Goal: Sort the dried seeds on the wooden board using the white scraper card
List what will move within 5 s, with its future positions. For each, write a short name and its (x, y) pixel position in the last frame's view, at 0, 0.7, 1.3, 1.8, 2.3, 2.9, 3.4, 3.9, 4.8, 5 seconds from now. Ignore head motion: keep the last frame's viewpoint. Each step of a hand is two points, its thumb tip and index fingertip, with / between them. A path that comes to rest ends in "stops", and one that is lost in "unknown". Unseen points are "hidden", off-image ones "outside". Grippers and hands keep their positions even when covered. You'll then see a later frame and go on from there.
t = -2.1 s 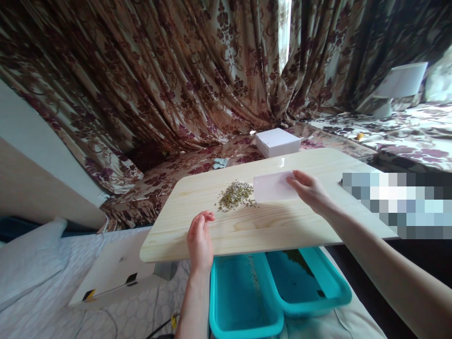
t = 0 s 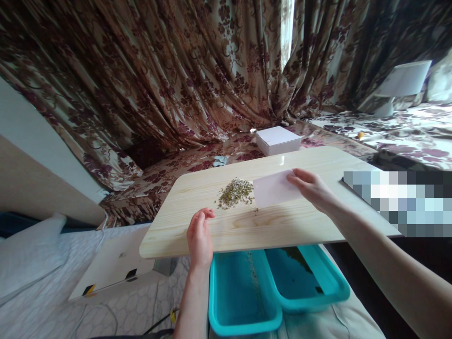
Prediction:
left hand: (202, 212)/(208, 211) (203, 211)/(209, 210) (212, 217)/(210, 210) (230, 212)/(230, 202) (220, 215)/(220, 207) (220, 215)/(212, 198) stops

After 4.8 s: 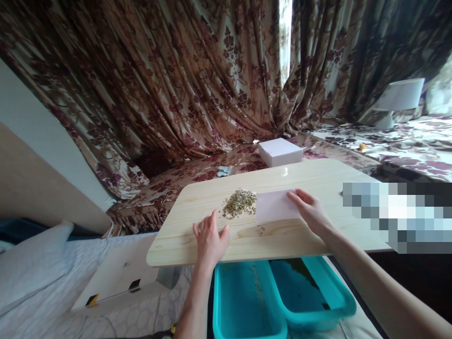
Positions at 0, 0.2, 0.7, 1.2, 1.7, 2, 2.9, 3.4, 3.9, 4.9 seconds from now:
white scraper card: (277, 206) (280, 206) (280, 208) (276, 210) (274, 210) (258, 213) (248, 233) (241, 231) (229, 244) (275, 228)
right hand: (287, 192)/(288, 198) (289, 194)/(290, 197) (288, 197)/(288, 200) (284, 199)/(285, 201) (283, 198)/(283, 199) (268, 200)/(264, 198) (253, 211)/(248, 211) (249, 211)/(244, 209) (238, 222)/(232, 219) (284, 212)/(281, 212)

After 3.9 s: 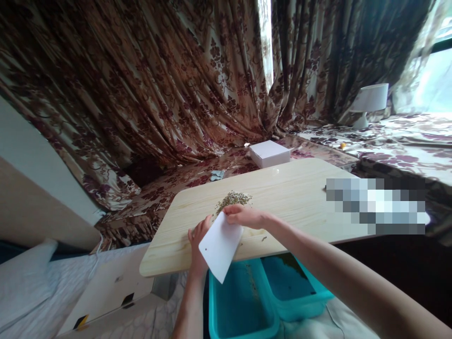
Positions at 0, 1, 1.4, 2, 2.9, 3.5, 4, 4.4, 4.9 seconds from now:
white scraper card: (221, 246) (264, 226) (286, 233) (272, 205) (266, 195) (266, 199) stops
left hand: (214, 233)/(211, 216) (216, 228)/(213, 217) (216, 227)/(214, 219) (215, 227)/(214, 218) (214, 223)/(213, 218) stops
right hand: (229, 223)/(223, 221) (271, 210)/(269, 210) (291, 217)/(289, 213) (279, 198)/(280, 196) (275, 188)/(277, 185) (278, 192)/(276, 189) stops

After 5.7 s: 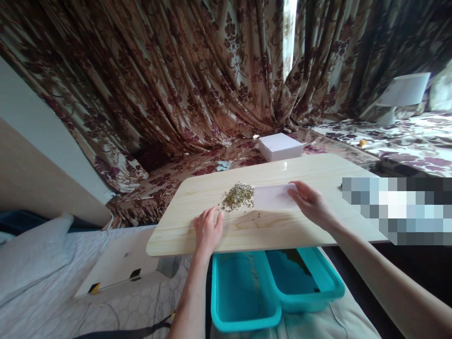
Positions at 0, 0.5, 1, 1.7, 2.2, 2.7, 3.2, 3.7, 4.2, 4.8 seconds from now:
white scraper card: (274, 197) (257, 196) (254, 200) (250, 195) (254, 197) (255, 198) (233, 218) (257, 228) (283, 200) (298, 226)
right hand: (286, 189)/(286, 189) (267, 187)/(268, 187) (264, 189)/(263, 191) (260, 186)/(258, 186) (263, 186)/(262, 187) (265, 187)/(263, 189) (239, 197)/(237, 199) (258, 205)/(254, 206) (294, 189)/(295, 193) (311, 211)/(308, 211)

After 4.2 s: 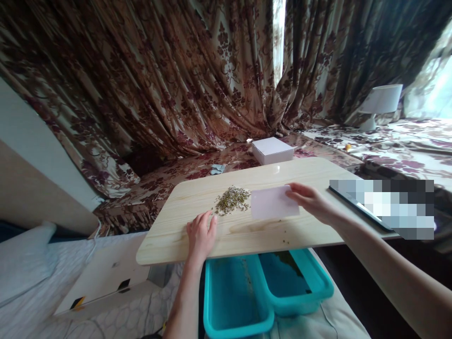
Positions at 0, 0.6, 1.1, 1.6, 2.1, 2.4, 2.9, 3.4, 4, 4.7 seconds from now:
white scraper card: (273, 202) (288, 228) (262, 191) (263, 193) (262, 194) (265, 194) (264, 196) (262, 196) (264, 197) (268, 198)
right hand: (283, 192)/(285, 195) (300, 213)/(298, 213) (272, 184)/(272, 183) (275, 186)/(272, 183) (274, 188)/(273, 180) (276, 188)/(276, 183) (273, 188)/(274, 184) (274, 188)/(273, 185) (275, 189)/(275, 186) (278, 188)/(279, 187)

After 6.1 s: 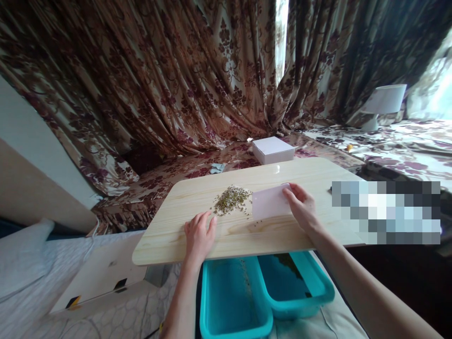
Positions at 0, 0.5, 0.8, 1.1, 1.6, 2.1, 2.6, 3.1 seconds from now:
white scraper card: (272, 202) (256, 202) (244, 211) (248, 210) (242, 210) (250, 205) (240, 209) (247, 220)
right hand: (282, 187)/(282, 186) (265, 185)/(265, 186) (250, 191)/(251, 192) (254, 191)/(254, 192) (246, 191)/(246, 191) (255, 188)/(255, 188) (245, 192)/(245, 193) (259, 208)/(259, 208)

